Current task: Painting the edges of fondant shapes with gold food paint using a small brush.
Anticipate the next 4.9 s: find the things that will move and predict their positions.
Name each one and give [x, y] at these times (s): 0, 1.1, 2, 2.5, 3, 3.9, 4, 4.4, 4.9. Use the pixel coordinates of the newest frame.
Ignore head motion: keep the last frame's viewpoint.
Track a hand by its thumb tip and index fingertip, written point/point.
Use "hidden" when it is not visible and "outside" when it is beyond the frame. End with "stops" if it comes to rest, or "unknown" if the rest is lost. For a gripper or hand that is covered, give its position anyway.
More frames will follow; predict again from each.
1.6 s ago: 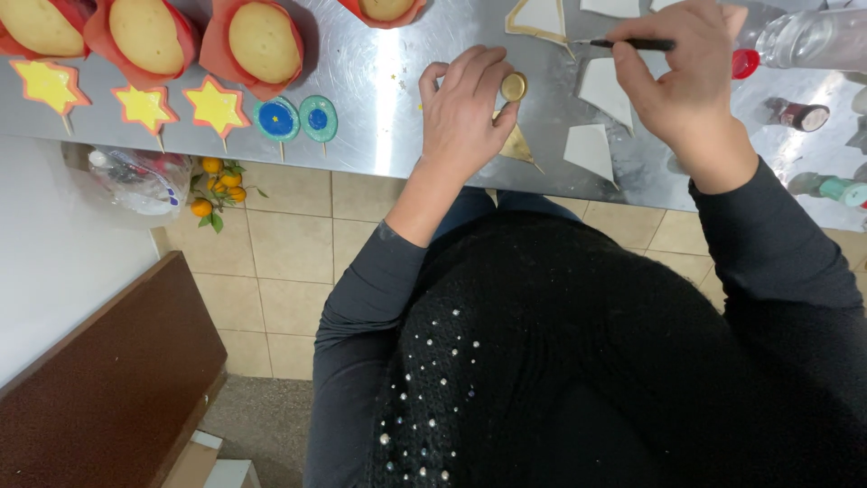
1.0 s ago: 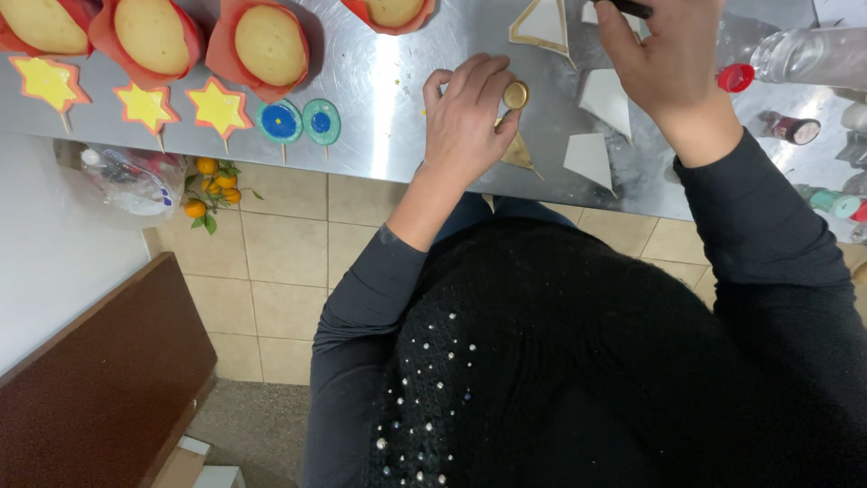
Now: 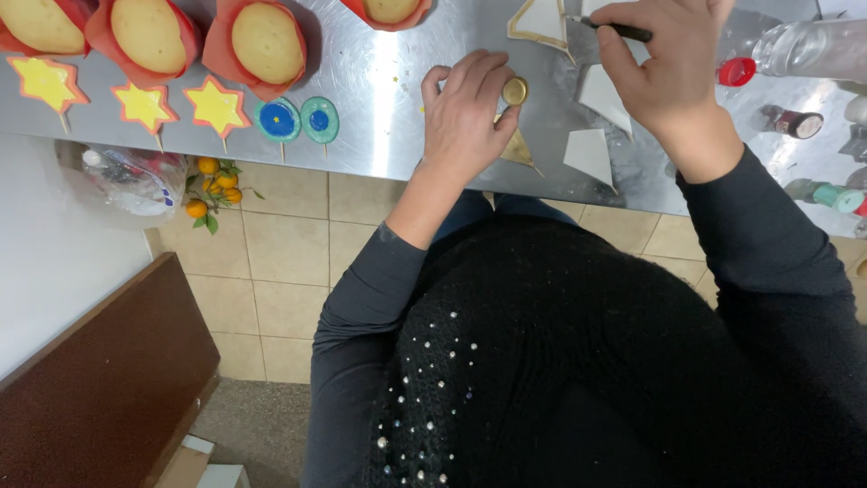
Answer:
small black paintbrush: [616, 28] outside [567, 92] [634, 5] [632, 3] [617, 47] [617, 53] [619, 43] outside
right hand: [623, 44]/[608, 35] [630, 16]/[622, 12] [567, 99]/[559, 95] [630, 11]/[620, 16] [610, 9]/[609, 11] [622, 59]/[608, 54] [625, 67]/[610, 61] [626, 57]/[610, 49] outside/[615, 4]

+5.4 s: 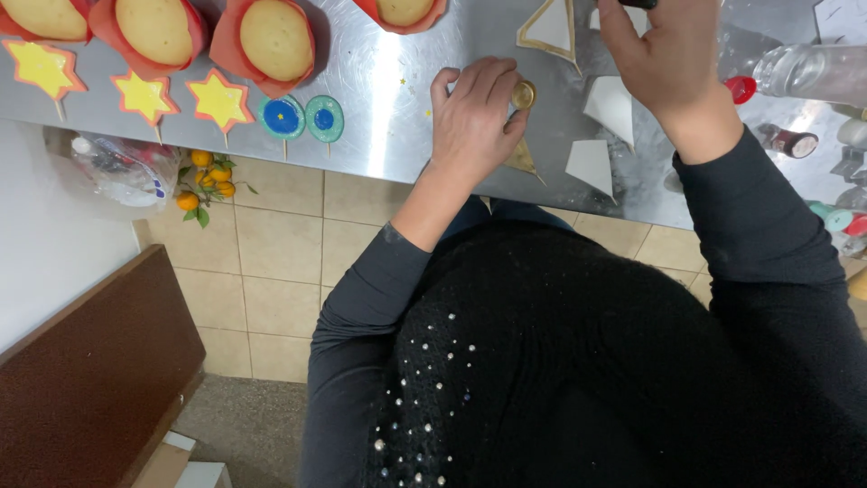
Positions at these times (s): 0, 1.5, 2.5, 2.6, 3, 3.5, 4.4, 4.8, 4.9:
small black paintbrush: [637, 3] [566, 97] [576, 100] [591, 84] [593, 28] [583, 34] [565, 45] [631, 5] [616, 9]
right hand: [615, 7]/[610, 7] [564, 107]/[556, 99] [572, 107]/[565, 102] [588, 92]/[579, 88] [599, 39]/[588, 35] unknown

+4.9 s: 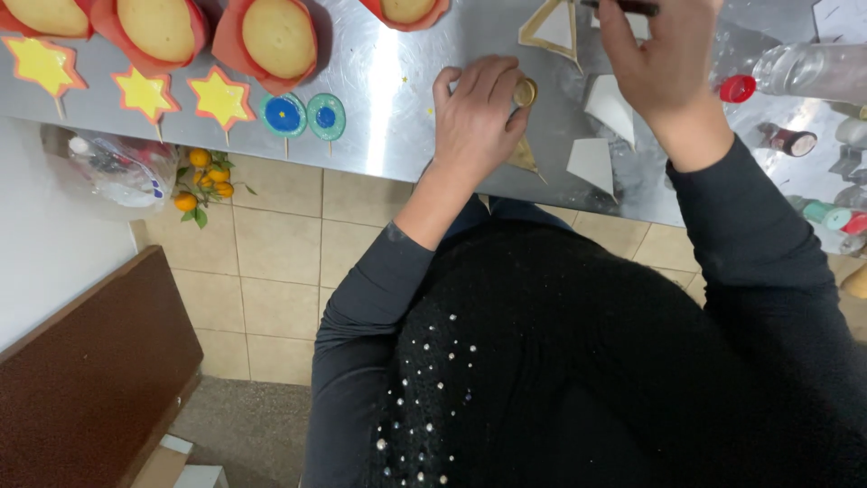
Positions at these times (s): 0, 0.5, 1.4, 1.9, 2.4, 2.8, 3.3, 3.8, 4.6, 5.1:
small black paintbrush: [623, 5] [643, 6] [628, 32] [624, 26] [626, 41] [616, 67] [574, 96] [576, 85] [624, 45] [627, 50]
right hand: [615, 7]/[612, 10] [627, 6]/[624, 11] [632, 42]/[617, 39] [624, 39]/[611, 29] [624, 46]/[613, 47] [614, 77]/[600, 75] [571, 103]/[562, 99] [572, 95]/[566, 88] [629, 57]/[613, 51] [619, 48]/[613, 47]

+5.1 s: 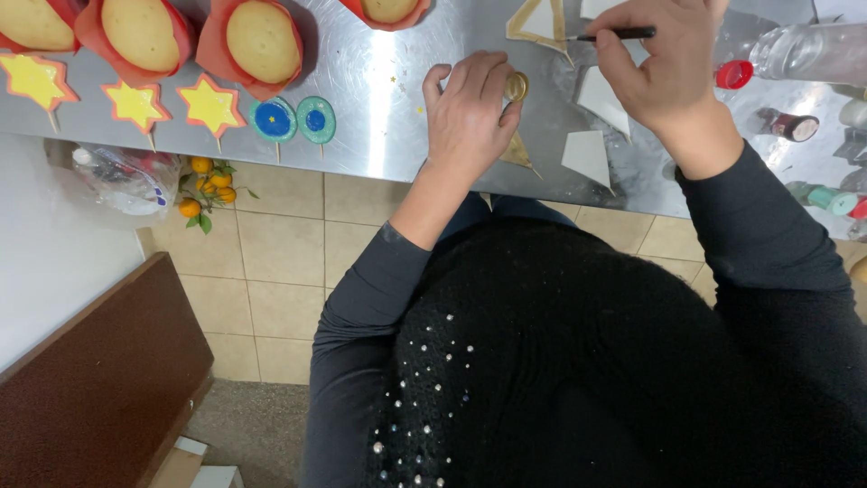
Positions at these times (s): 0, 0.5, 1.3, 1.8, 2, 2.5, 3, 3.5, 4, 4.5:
small black paintbrush: [615, 34] [610, 32] [603, 29] [605, 31] [579, 74] [566, 82] [587, 25] [612, 1] outside [604, 13]
right hand: [607, 32]/[600, 31] outside/[595, 0] [594, 28]/[587, 26] [608, 45]/[593, 39] [581, 80]/[568, 76] [564, 87]/[553, 83] [594, 30]/[579, 26] [599, 11]/[589, 12] [599, 12]/[588, 10] [600, 22]/[587, 15]

